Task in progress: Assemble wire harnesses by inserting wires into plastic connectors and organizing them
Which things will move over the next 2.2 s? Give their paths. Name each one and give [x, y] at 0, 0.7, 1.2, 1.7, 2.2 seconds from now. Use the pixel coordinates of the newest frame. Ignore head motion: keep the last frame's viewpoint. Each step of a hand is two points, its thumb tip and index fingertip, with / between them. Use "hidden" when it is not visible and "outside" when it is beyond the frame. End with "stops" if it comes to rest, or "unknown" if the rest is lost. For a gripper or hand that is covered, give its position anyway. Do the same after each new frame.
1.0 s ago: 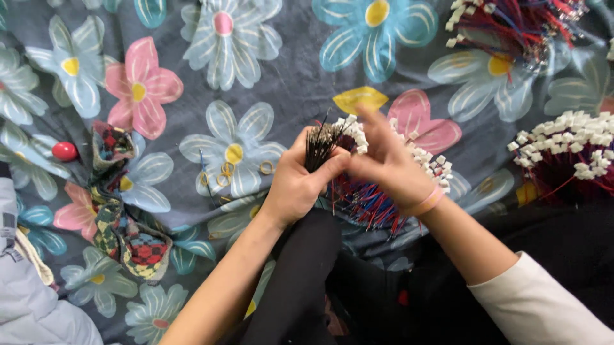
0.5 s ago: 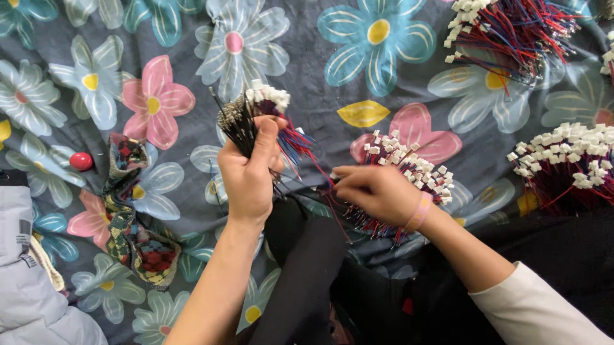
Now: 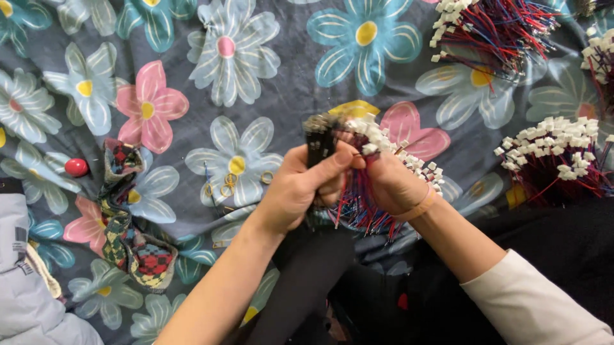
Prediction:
bundle of black wires: [319, 142] [271, 118] [256, 121] [269, 128] [310, 144]
small bunch of red and blue wires with white connectors: [363, 144] [309, 109] [291, 109] [310, 118] [355, 143]
left hand: [345, 151]/[353, 159] [291, 112]/[310, 123] [275, 114]/[290, 120] [294, 121]/[309, 130] [335, 146]/[344, 160]
right hand: [344, 179]/[336, 161] [343, 178]/[328, 171] [348, 181]/[340, 184] [346, 184]/[340, 183] [333, 197]/[332, 122]

